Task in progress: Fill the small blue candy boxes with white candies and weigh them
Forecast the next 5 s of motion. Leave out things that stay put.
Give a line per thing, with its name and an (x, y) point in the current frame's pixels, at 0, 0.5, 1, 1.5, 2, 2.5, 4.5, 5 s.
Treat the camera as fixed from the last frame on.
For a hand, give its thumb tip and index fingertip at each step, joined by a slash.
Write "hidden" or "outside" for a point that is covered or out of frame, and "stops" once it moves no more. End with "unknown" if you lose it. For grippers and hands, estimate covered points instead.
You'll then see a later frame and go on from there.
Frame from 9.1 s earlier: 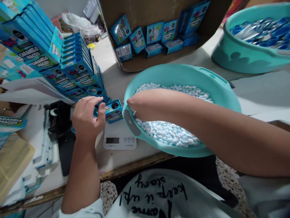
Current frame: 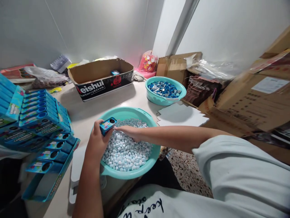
small blue candy box: (108, 125) (107, 124) (110, 126) (114, 129) (114, 130) (115, 129) hidden hidden
left hand: (112, 128)/(104, 122) (109, 128)/(102, 123) (111, 130)/(106, 124) (114, 133)/(110, 126) stops

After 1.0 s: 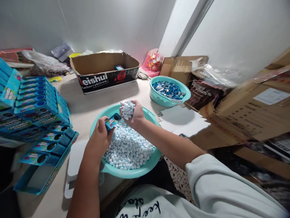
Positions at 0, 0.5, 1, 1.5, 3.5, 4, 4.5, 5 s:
small blue candy box: (112, 122) (116, 126) (117, 126) (118, 125) hidden hidden (110, 119) (111, 123)
left hand: (113, 127)/(108, 120) (116, 130)/(113, 122) stops

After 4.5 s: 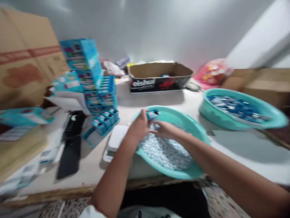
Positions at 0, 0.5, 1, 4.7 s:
small blue candy box: (153, 115) (153, 118) (161, 124) hidden
left hand: (152, 120)/(150, 112) (154, 123)/(149, 115) (160, 129)/(158, 120) unknown

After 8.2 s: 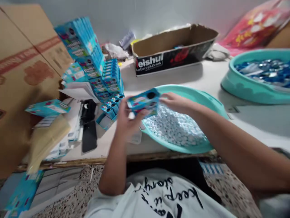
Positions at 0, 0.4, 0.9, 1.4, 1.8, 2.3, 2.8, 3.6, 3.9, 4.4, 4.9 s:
small blue candy box: (144, 102) (104, 112) (124, 111) (124, 117) (121, 120) (125, 118) stops
left hand: (146, 109)/(133, 97) (109, 117)/(91, 111) (132, 119)/(120, 110) (132, 127)/(123, 118) (128, 133)/(115, 122) (126, 127)/(119, 105) (110, 104)/(105, 102) (113, 102)/(113, 104) (116, 103)/(119, 105) (118, 103)/(122, 106) (118, 102)/(123, 107)
right hand: (155, 100)/(158, 102) (154, 118)/(156, 111) (157, 118)/(157, 111) (157, 115)/(157, 111) (160, 115)/(158, 110) (160, 114)/(159, 110) (162, 113)/(161, 109) (160, 102)/(160, 100) (142, 97)/(142, 94) (128, 111)/(125, 110) (126, 110)/(122, 112)

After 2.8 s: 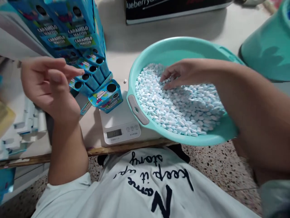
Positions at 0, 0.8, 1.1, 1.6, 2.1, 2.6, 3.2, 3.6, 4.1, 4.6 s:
left hand: (55, 69)/(58, 66) (69, 66)/(77, 71) (81, 69)/(93, 75) (86, 68)/(100, 76) (86, 67)/(102, 78) (92, 82)/(93, 81) (107, 83)/(100, 86) (111, 85)/(105, 85) (107, 78)/(106, 84) (103, 74)/(107, 84)
right hand: (163, 88)/(162, 82) (164, 69)/(164, 66) (139, 57)/(138, 52) (112, 86)/(106, 85) (107, 86)/(100, 88) (148, 80)/(142, 72) (145, 91)/(152, 87) (150, 77)/(147, 78) (118, 80)/(111, 82) (111, 87)/(113, 97)

